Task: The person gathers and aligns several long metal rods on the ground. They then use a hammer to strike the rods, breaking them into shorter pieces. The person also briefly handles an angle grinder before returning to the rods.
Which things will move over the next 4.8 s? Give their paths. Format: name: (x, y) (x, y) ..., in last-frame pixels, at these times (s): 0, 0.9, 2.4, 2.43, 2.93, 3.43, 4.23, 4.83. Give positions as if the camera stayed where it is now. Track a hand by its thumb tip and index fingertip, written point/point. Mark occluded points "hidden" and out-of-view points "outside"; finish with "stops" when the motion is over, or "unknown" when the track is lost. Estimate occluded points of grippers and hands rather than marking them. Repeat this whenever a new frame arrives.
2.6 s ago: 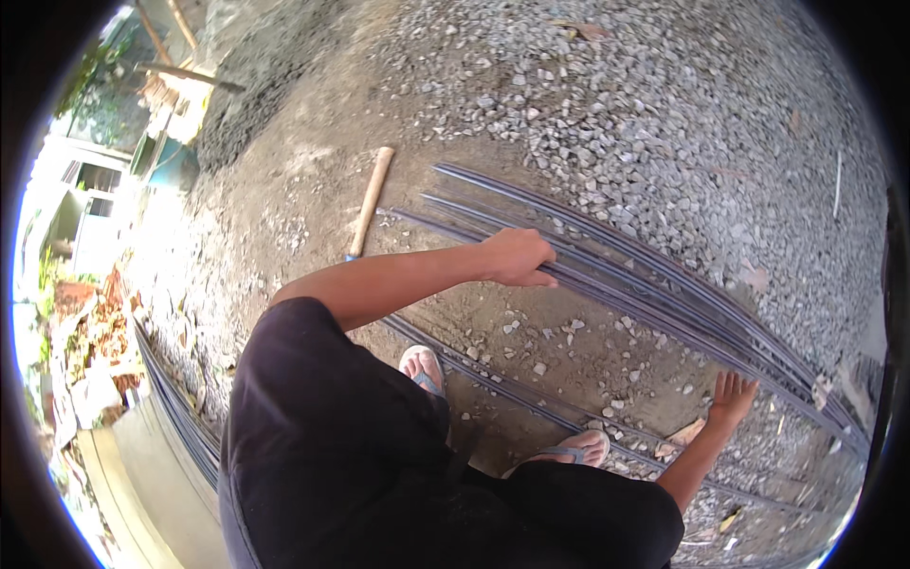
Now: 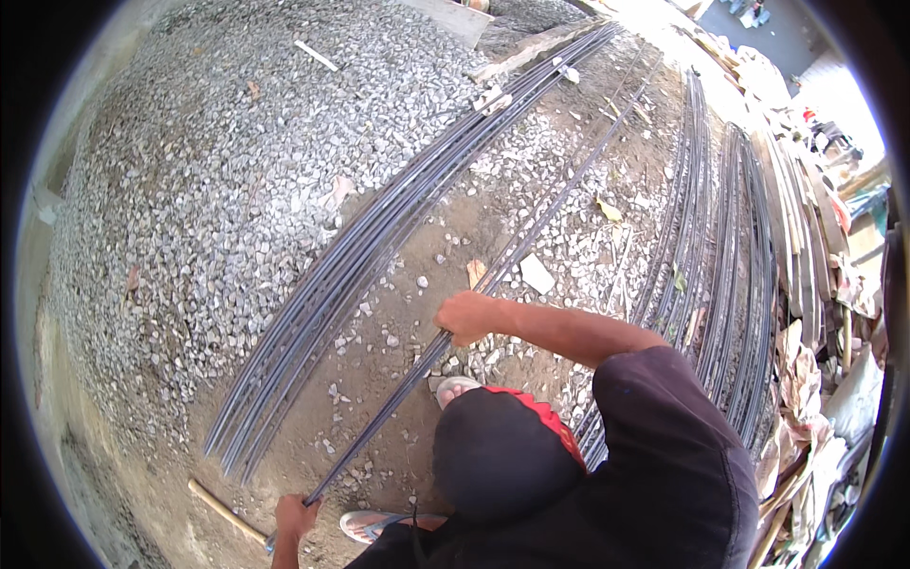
small bunch of steel rods: (481, 292) (493, 255) (355, 290) (349, 303) (297, 296) hidden hidden hidden
wooden-handled hammer: (235, 518) (235, 518) (235, 518) (235, 518) (235, 518) (235, 518) (227, 483) (143, 489)
left hand: (324, 502)/(308, 507) (345, 533)/(337, 539) (272, 487)/(265, 495) (273, 483)/(265, 492) (232, 418)/(225, 438) (200, 495)/(202, 505) (233, 485)/(234, 486) outside
right hand: (456, 337)/(452, 326) (495, 260)/(482, 269) (430, 204)/(420, 215) (436, 199)/(425, 210) (408, 170)/(415, 176) (418, 317)/(422, 301) (204, 411)/(172, 411) (134, 465)/(129, 442)

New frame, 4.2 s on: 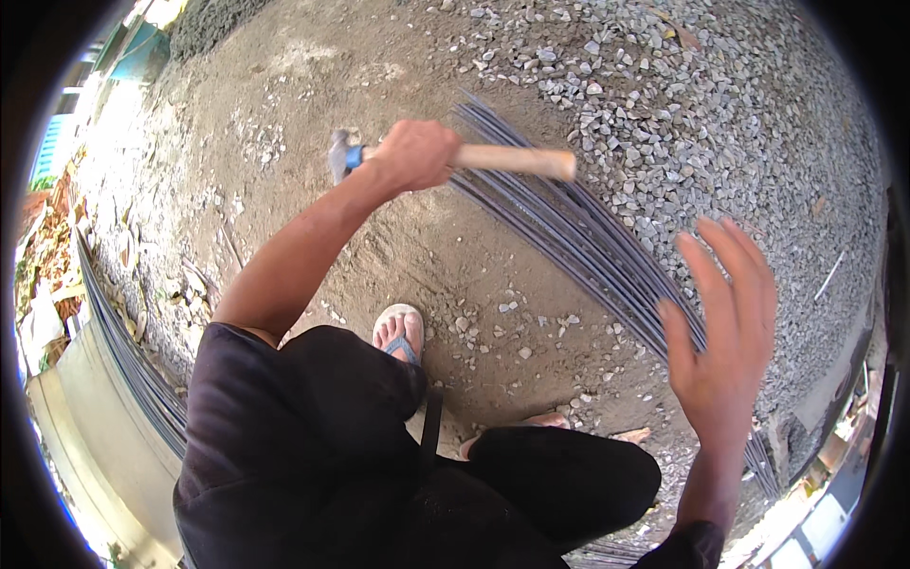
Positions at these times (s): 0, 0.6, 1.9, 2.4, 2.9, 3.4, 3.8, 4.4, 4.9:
wooden-handled hammer: (448, 156) (482, 44) (419, 35) (441, 45) (441, 53) (365, 117) (156, 194) (100, 293) (107, 330)
left hand: (440, 160)/(435, 157) (332, 543)/(271, 443) (508, 519)/(467, 498) (479, 519)/(444, 495) (492, 513)/(457, 495) (525, 501)/(496, 496) (425, 535)/(433, 523) (287, 428)/(332, 398) (219, 320)/(274, 293)
right hand: (672, 310)/(688, 254) (595, 86)/(613, 71) (443, 33)/(436, 37) (469, 36)/(462, 43) (464, 45)/(468, 54) (404, 104)/(411, 101) (186, 132)/(219, 102) (95, 270)/(91, 253) (91, 312)/(86, 304)

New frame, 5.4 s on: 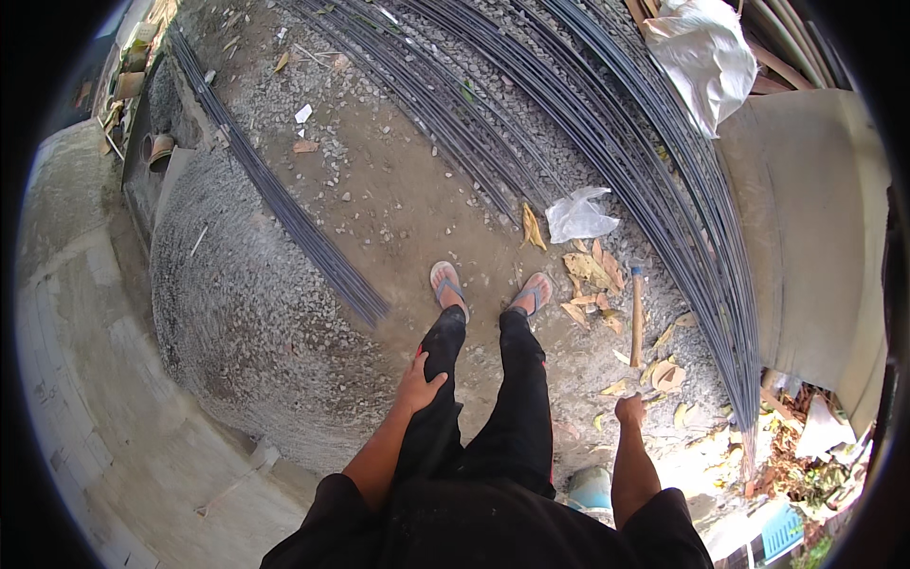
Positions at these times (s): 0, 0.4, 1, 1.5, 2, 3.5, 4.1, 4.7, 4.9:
wooden-handled hammer: (637, 313) (617, 303) hidden hidden hidden hidden hidden hidden hidden
left hand: (444, 377)/(423, 354) (388, 357)/(377, 347) (288, 293)/(305, 302) (205, 201)/(219, 211) (198, 136)/(208, 141) (142, 48)/(146, 50) (140, 17)/(143, 21) unknown
right hand: (623, 399)/(634, 396) (591, 394)/(594, 387) (440, 193)/(460, 193) (373, 71)/(378, 75) unknown

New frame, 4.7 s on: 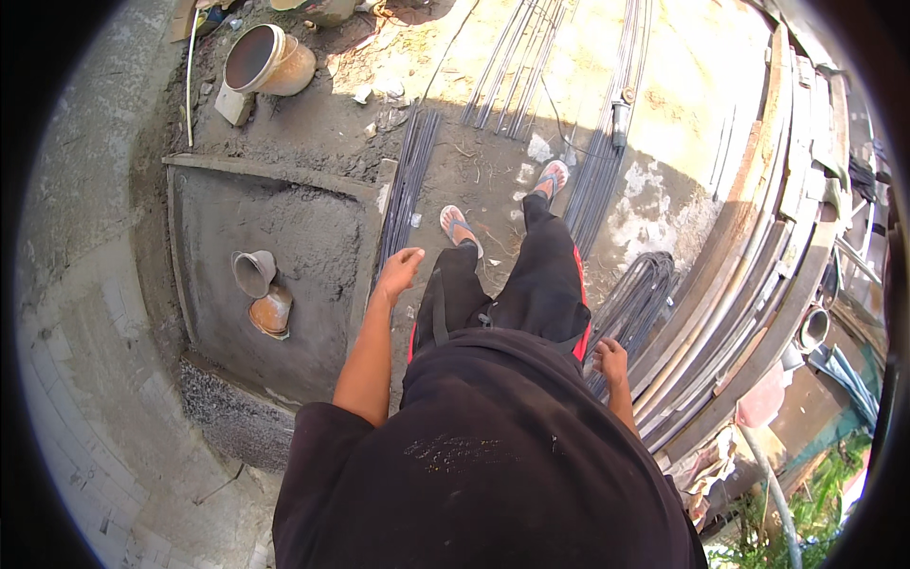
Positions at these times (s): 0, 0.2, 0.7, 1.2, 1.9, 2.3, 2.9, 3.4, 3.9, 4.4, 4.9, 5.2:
blue angle grinder: (620, 121) (620, 121) (620, 121) (622, 117) (662, 95) (712, 25) hidden hidden hidden hidden hidden hidden
black power cord: (555, 114) (555, 114) (555, 114) (555, 114) (596, 42) (624, 18) (553, 27) outside outside hidden hidden hidden
left hand: (422, 255)/(419, 256) (463, 226)/(449, 222) (515, 188)/(489, 157) (513, 168)/(492, 140) (521, 183)/(499, 172) (553, 55)/(567, 94) outside outside unknown
right hand: (600, 342)/(600, 338) (631, 304)/(629, 306) (624, 154)/(643, 160) (609, 138)/(623, 144) (657, 145)/(655, 152) (706, 105)/(698, 110) (767, 6)/(750, 4) unknown

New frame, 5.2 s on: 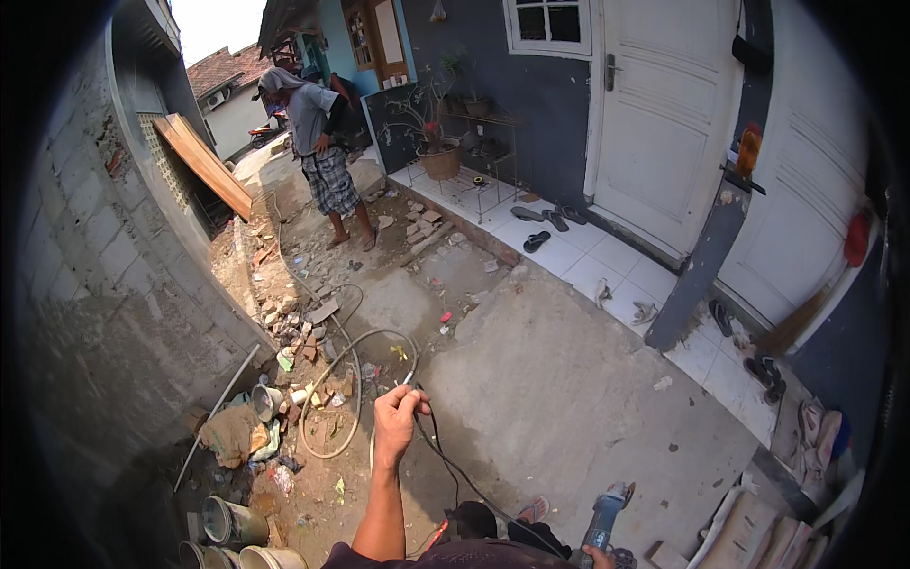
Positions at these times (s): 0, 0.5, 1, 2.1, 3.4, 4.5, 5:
blue angle grinder: (604, 522) (608, 343) (587, 242) (541, 228) (546, 227) (546, 227) hidden
black power cord: (444, 458) (465, 334) (508, 242) (506, 369) stops
left hand: (414, 393)/(425, 400) (449, 290)/(457, 298) (511, 196)/(517, 204) (568, 233)/(561, 234) (578, 367)/(590, 379) (598, 348)/(605, 357) (653, 402)/(653, 402)
right hand: (590, 544)/(592, 542) (611, 392)/(610, 401) (595, 296)/(596, 307) (556, 256)/(560, 252) (584, 257)/(588, 278) unknown

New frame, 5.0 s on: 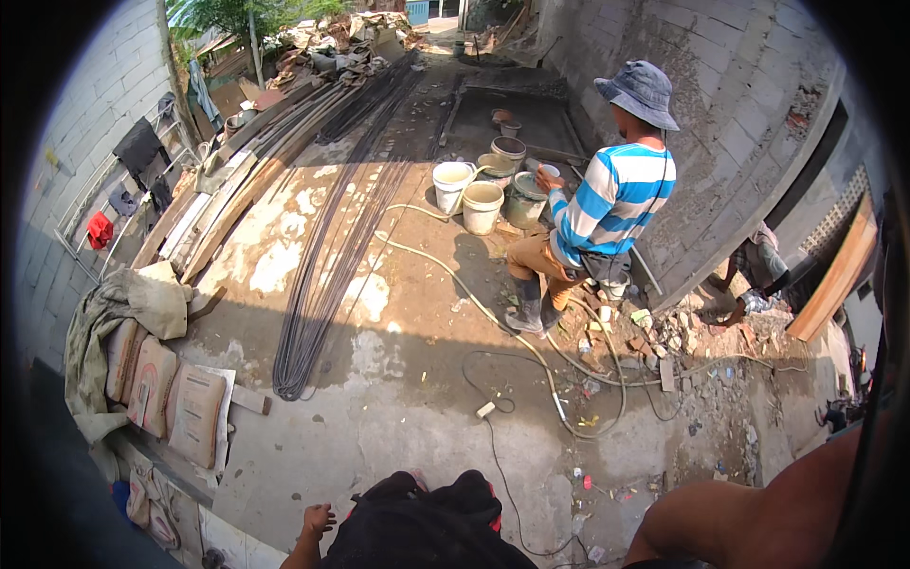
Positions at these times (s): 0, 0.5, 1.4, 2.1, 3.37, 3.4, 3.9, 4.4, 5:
left hand: (328, 504)/(330, 507) (371, 443)/(372, 447) (307, 291)/(310, 300) (351, 292)/(357, 300) (329, 244)/(327, 253) (328, 241)/(326, 250) (300, 169)/(300, 176) (344, 149)/(344, 150) (356, 126)/(354, 131)

